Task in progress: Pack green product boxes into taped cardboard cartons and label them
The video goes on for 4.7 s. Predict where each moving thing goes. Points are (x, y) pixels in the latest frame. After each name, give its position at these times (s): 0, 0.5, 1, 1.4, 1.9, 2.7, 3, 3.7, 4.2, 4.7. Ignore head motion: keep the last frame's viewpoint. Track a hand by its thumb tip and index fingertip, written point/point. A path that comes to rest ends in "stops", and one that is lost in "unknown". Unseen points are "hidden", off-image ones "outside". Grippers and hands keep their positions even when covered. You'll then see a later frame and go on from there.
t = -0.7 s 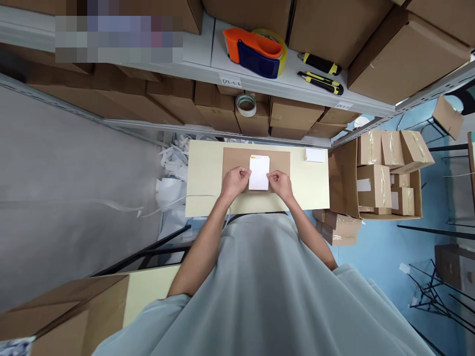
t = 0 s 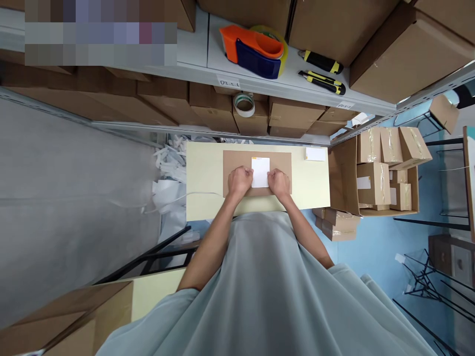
brown taped cardboard carton: (257, 173) (257, 173) (257, 173) (257, 173) (257, 173) (257, 173) (258, 171) (281, 192) (367, 269) (388, 296)
white adhesive label: (260, 172) (260, 172) (261, 171) (260, 170) (262, 171) (259, 171) (259, 171) (284, 172) (380, 259) (408, 293)
left hand: (251, 171)/(251, 173) (252, 171)/(248, 169) (257, 186)/(256, 169) (262, 178)/(263, 162) (261, 176)/(260, 160) (257, 182)/(254, 166) (250, 181)/(237, 169) (252, 195)/(243, 191) (353, 259)/(344, 237) (386, 285)/(378, 267)
right hand: (270, 173)/(269, 178) (269, 173)/(271, 177) (267, 184)/(267, 170) (265, 174)/(264, 160) (265, 173)/(267, 159) (262, 181)/(264, 165) (274, 180)/(276, 167) (314, 200)/(315, 185) (385, 308)/(383, 289) (406, 324)/(398, 319)

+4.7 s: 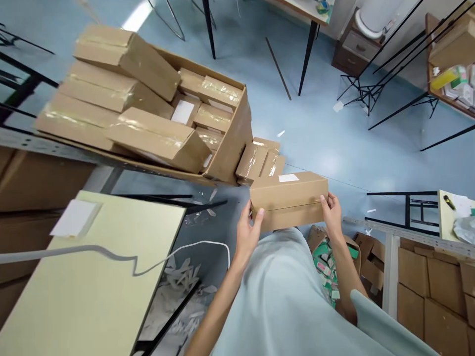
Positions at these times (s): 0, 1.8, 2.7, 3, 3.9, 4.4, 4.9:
brown taped cardboard carton: (289, 200) (263, 138) (267, 139) stops
white adhesive label: (288, 178) hidden (261, 114) hidden hidden hidden hidden
left hand: (261, 209)/(253, 198) (257, 138)/(254, 134) (262, 159)/(259, 161) (226, 196)/(229, 196) outside outside outside
right hand: (320, 196)/(323, 191) (273, 138)/(274, 140) (280, 156)/(278, 159) (249, 187)/(245, 183) outside outside outside

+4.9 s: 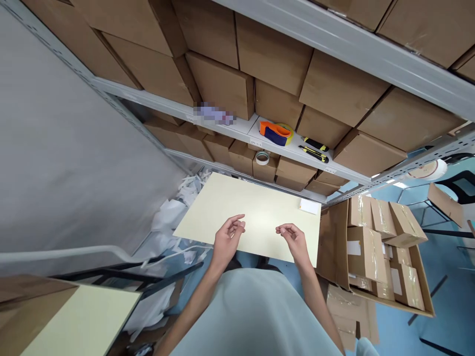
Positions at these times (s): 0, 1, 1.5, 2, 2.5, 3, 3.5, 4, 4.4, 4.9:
left hand: (244, 222)/(244, 217) (219, 203)/(226, 199) (220, 216)/(227, 214) (221, 267)/(225, 269) (222, 270)/(222, 273) (210, 287)/(211, 290) (225, 270)/(229, 273) (243, 229)/(247, 225) (239, 224)/(244, 220) (232, 216)/(239, 216)
right hand: (280, 228)/(278, 229) (251, 213)/(254, 214) (244, 231)/(247, 233) (245, 266)/(242, 266) (241, 273)/(239, 272) (225, 286)/(228, 286) (239, 271)/(239, 272) (245, 230)/(248, 233) (251, 220)/(254, 228) (249, 221)/(250, 229)

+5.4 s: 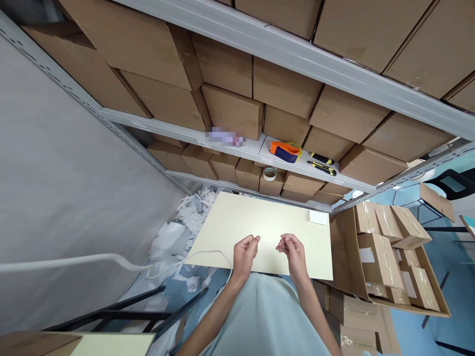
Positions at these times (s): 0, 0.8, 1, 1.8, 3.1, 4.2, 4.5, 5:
left hand: (260, 234)/(248, 250) (261, 235)/(248, 250) (262, 235)/(250, 251) (262, 240)/(261, 234) (262, 240)/(262, 233) (258, 244)/(260, 236) (256, 245)/(259, 239) (256, 251)/(255, 246)
right hand: (285, 235)/(281, 240) (279, 240)/(280, 239) (280, 239)/(279, 237) (281, 240)/(282, 237) (284, 240)/(283, 238) (279, 243)/(278, 242) (277, 245)/(276, 244) (277, 251)/(275, 248)

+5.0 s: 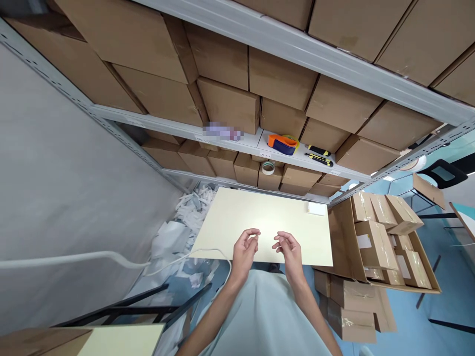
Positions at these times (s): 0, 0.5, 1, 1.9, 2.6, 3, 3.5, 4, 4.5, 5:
left hand: (259, 237)/(258, 233) (261, 250)/(260, 246) (230, 292)/(227, 286) unknown
right hand: (279, 236)/(277, 234) (268, 249)/(267, 240) (231, 292)/(225, 281) unknown

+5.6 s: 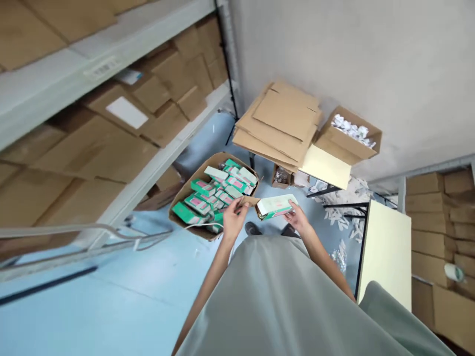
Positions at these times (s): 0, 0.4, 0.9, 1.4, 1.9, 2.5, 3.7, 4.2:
green and pink product box: (276, 206) (327, 215) (360, 231) (378, 247) (387, 249) (392, 248) (402, 256) (405, 262)
left hand: (250, 203)/(246, 199) (353, 217)/(350, 212) (411, 233)/(406, 229) (435, 244)/(436, 244) (448, 249)/(443, 247) (452, 251)/(446, 247) (433, 262)/(426, 253) (450, 261)/(432, 259)
right hand: (288, 201)/(290, 204) (353, 220)/(349, 223) (394, 248)/(386, 247) (409, 264)/(400, 260) (413, 263)/(406, 252) (417, 256)/(433, 264) (460, 266)/(470, 287) (471, 273)/(464, 278)

